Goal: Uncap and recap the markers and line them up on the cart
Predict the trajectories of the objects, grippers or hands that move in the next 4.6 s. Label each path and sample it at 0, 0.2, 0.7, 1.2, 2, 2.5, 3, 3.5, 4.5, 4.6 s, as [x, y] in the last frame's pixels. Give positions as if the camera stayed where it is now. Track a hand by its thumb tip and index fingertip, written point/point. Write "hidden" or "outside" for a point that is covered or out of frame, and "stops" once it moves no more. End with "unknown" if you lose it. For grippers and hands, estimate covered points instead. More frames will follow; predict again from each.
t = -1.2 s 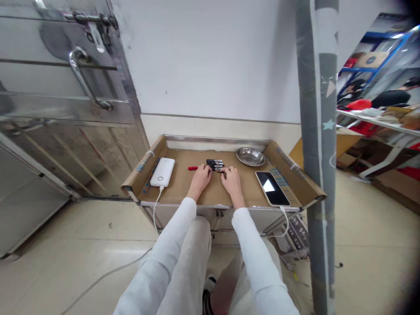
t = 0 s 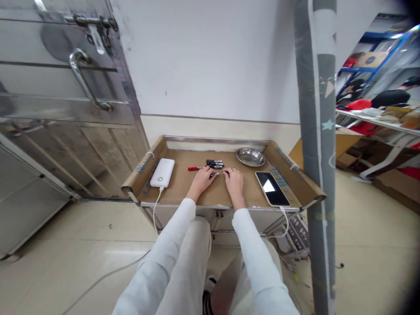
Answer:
black-capped marker: [217, 172] [216, 171] [200, 169] [199, 171] stops
black-capped marker: [215, 167] [215, 167] [215, 167] [214, 166] [216, 169] [216, 170] [216, 171] [215, 169] [200, 170] [198, 171]
left hand: [216, 176]/[216, 175] [215, 174]/[216, 173] [203, 168]/[203, 168] [202, 171]/[203, 168] [211, 172]/[212, 173] [212, 172]/[212, 172] [213, 173]/[215, 174] [213, 172]/[217, 167] [203, 170]/[202, 169] [199, 171]/[199, 170]
right hand: [226, 172]/[224, 172] [223, 171]/[220, 171] [220, 175]/[219, 161] [217, 174]/[213, 167] [222, 173]/[220, 170] [220, 174]/[219, 174] [222, 171]/[220, 172] [220, 172]/[217, 171] [218, 174]/[217, 161] [219, 174]/[216, 163]

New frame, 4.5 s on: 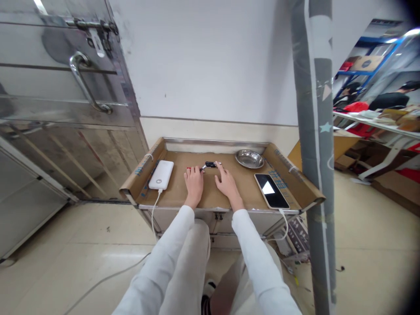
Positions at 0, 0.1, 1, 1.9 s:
left hand: [202, 172]/[201, 171] [198, 173]/[198, 172] [212, 172]/[212, 172] [214, 173]/[218, 173]
right hand: [218, 176]/[216, 163] [218, 176]/[215, 165] [223, 172]/[222, 169] [222, 174]/[221, 174]

